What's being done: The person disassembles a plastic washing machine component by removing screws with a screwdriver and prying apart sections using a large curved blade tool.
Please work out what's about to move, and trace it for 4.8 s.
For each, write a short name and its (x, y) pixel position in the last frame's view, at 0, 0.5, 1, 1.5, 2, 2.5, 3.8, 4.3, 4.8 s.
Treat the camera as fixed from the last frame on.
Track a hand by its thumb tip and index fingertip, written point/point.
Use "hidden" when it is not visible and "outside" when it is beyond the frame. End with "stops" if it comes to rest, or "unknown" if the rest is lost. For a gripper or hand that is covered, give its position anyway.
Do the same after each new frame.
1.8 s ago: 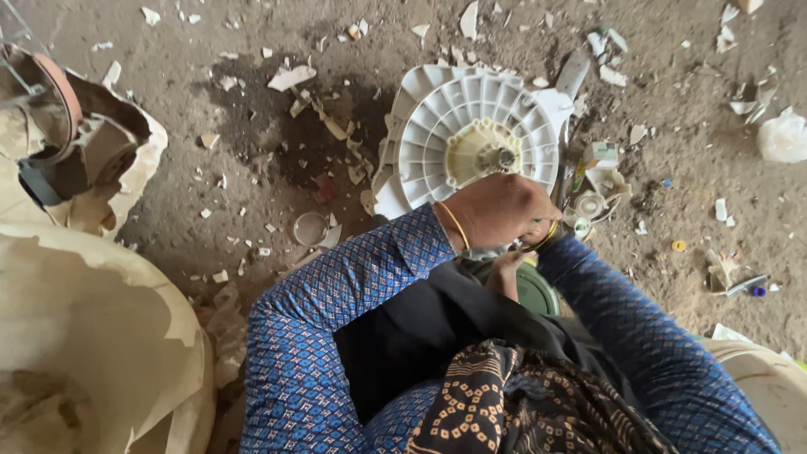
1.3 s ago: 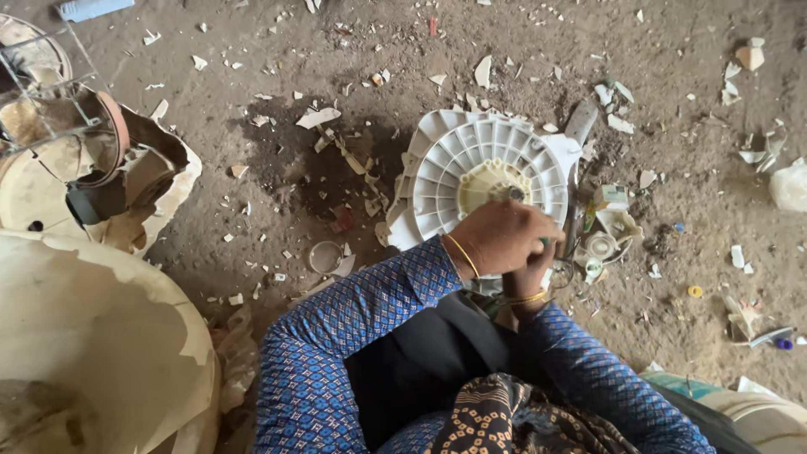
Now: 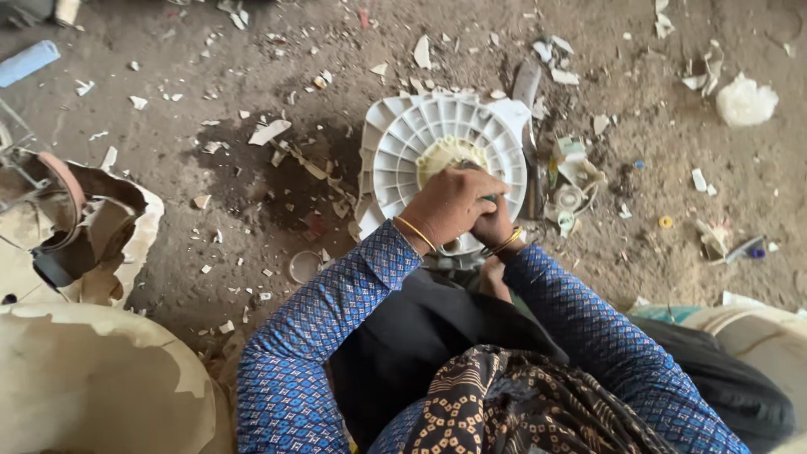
green-handled screwdriver: (489, 199) (483, 211) (478, 216) (489, 206) (549, 269) (506, 264) (515, 258) (515, 258) (509, 262)
left hand: (492, 207)/(504, 188) (493, 223)/(505, 201) (491, 234)/(507, 212) (481, 213)/(465, 192) (382, 190)/(379, 195) (403, 195)/(398, 191) (414, 192)/(398, 175) (416, 194)/(399, 173) (419, 192)/(398, 188)
right hand: (457, 211)/(464, 188) (459, 227)/(451, 206) (442, 221)/(440, 210) (467, 216)/(473, 197) (533, 281)/(529, 251) (507, 274)/(512, 256) (507, 271)/(505, 260) stops

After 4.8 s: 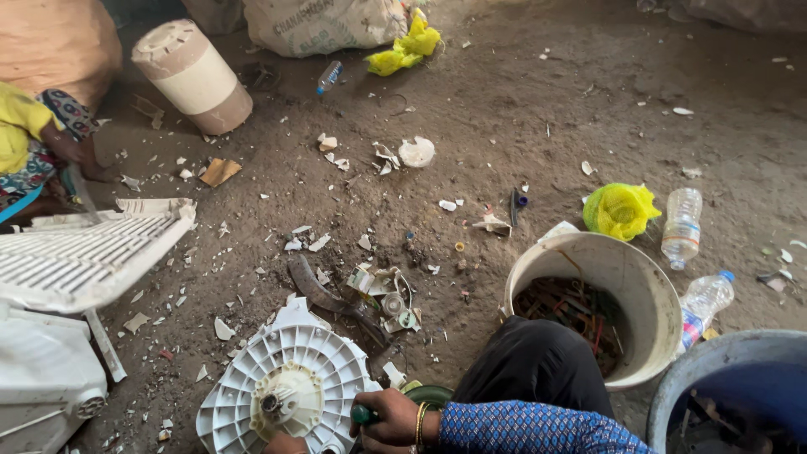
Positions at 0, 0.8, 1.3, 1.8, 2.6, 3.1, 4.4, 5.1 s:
white ribbed plastic washing machine part: (289, 388) (289, 388) (289, 388) (262, 422) (270, 408) (250, 400) (270, 392) (273, 392)
green-handled screwdriver: (362, 414) outside outside outside (347, 432) (316, 417) outside outside
left hand: (299, 414)/(284, 431) (334, 415)/(316, 407) (427, 370)/(416, 334) (269, 404)/(227, 422) (253, 449)/(254, 434) (318, 416)/(313, 385) outside outside
right hand: (364, 422)/(356, 419) outside outside outside (337, 448)/(326, 434) (312, 434)/(301, 416) (365, 426)/(355, 391) (364, 429)/(353, 399)

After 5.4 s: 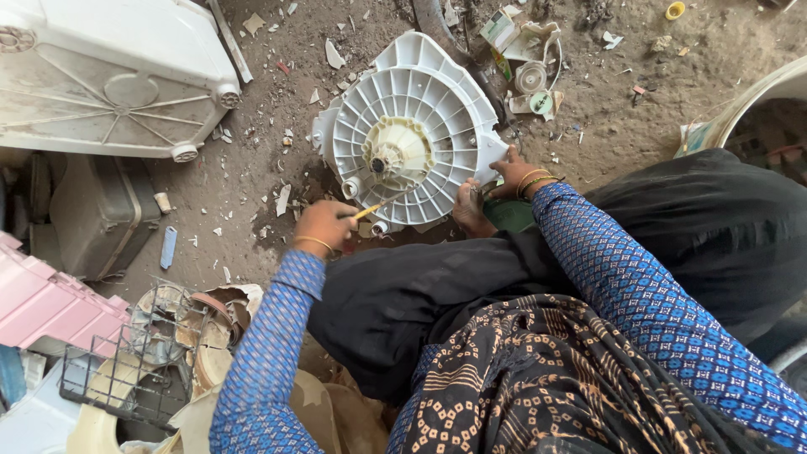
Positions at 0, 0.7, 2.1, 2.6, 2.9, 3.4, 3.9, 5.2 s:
white ribbed plastic washing machine part: (406, 137) (407, 140) (407, 134) (383, 138) (379, 150) (377, 147) (373, 144) (367, 148)
green-handled screwdriver: (361, 213) (370, 202) (402, 230) (382, 235) (346, 230) (358, 239) (352, 225) (345, 239)
left hand: (354, 221)/(356, 211) (361, 209)/(364, 203) (401, 249)/(394, 244) (384, 252)/(378, 248) (341, 243)/(338, 245) (355, 256)/(354, 247) (356, 243)/(353, 232) (338, 250)/(338, 247)
right hand: (492, 200)/(492, 165) (490, 199)/(490, 167) (487, 195)/(489, 167) (470, 189)/(467, 169) (470, 197)/(466, 183) (473, 199)/(462, 186) (467, 197)/(466, 176) (469, 204)/(470, 177)

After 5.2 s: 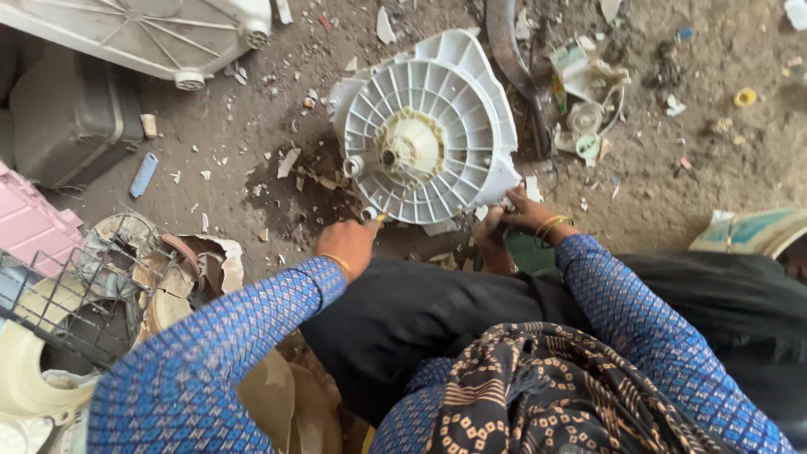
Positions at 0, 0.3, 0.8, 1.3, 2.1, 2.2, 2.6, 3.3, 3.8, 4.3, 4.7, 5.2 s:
white ribbed plastic washing machine part: (424, 136) (431, 143) (430, 141) (427, 144) (429, 139) (432, 137) (427, 136) (435, 132) (443, 135) (450, 142) stops
green-handled screwdriver: (377, 221) (378, 227) (393, 219) (379, 215) (383, 218) (392, 218) (380, 206) hidden hidden (433, 156) (458, 183) (451, 188)
left hand: (367, 230)/(367, 227) (383, 235)/(374, 231) (382, 230)/(381, 231) (364, 228)/(360, 225) (375, 227)/(369, 229) (391, 227)/(380, 238) (367, 224)/(363, 220) (381, 208)/(380, 208) (396, 168)/(388, 156) (412, 179)/(407, 170) (420, 207)/(431, 194) (432, 209)/(412, 204)
right hand: (500, 220)/(505, 194) (507, 222)/(516, 199) (510, 226)/(514, 197) (511, 231)/(511, 195) (514, 234)/(514, 198) (515, 232)/(515, 196) (515, 230)/(517, 195) (518, 219)/(514, 187) (520, 184)/(518, 151) (446, 215)/(432, 183) (478, 187)/(455, 161) (459, 187)/(453, 162)

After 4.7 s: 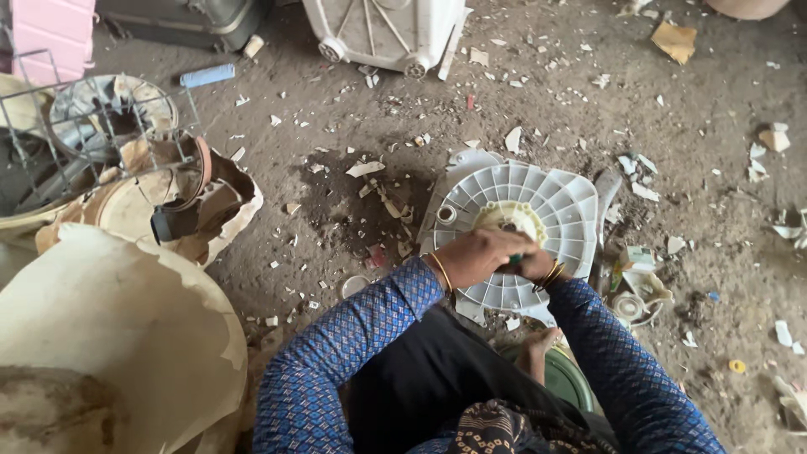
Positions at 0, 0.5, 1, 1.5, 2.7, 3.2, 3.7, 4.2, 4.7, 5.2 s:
green-handled screwdriver: (514, 259) (516, 258) (522, 265) (526, 253) hidden hidden (534, 251) (635, 320) (560, 321) (548, 328)
left hand: (513, 254)/(531, 250) (530, 261)/(509, 247) (523, 269)/(533, 258) (524, 274)/(529, 269) (530, 273)/(545, 268) (527, 259)/(543, 249) (538, 264)/(550, 234) (472, 242)/(470, 244) (478, 243)/(472, 248) (477, 248)/(466, 255)
right hand: (499, 273)/(495, 243) (495, 263)/(506, 242) (505, 275)/(511, 233) (505, 259)/(503, 239) (514, 257)/(511, 236) (520, 253)/(524, 236) (521, 258)/(527, 243) (620, 323)/(633, 312) (554, 326)/(560, 314) (547, 332)/(551, 321)

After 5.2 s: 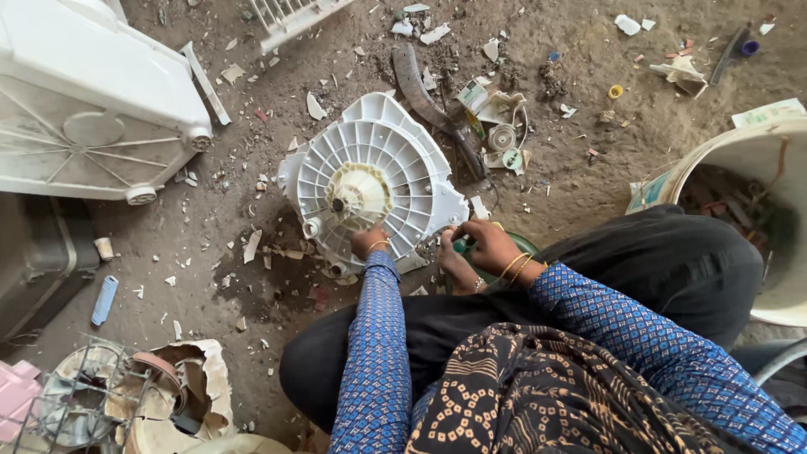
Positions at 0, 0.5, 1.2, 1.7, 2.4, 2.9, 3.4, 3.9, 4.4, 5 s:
white ribbed plastic washing machine part: (367, 187) (367, 187) (367, 187) (367, 187) (367, 187) (367, 187) (367, 187) (367, 187) (367, 187) (380, 206)
green-handled screwdriver: (462, 243) (446, 267) (526, 205) outside (782, 354) outside (703, 274) outside (604, 140) (699, 196)
white bucket of metal scrap: (741, 208) (741, 208) (741, 208) (741, 208) (741, 208) (741, 208) outside outside stops
left hand: (379, 220)/(378, 232) (412, 223)/(402, 230) (534, 247)/(537, 225) (377, 234)/(375, 219) (485, 238)/(484, 234) (474, 239)/(483, 237) (468, 225)/(482, 232) (466, 224)/(460, 214) (382, 259)/(382, 236) (383, 243)/(361, 212)
right hand: (463, 247)/(459, 235) (456, 282)/(444, 258) (528, 239)/(531, 208) outside (745, 364)/outside (795, 344)/outside (699, 299)/(704, 287) outside (577, 151)/(587, 134) (676, 124)/(696, 115)

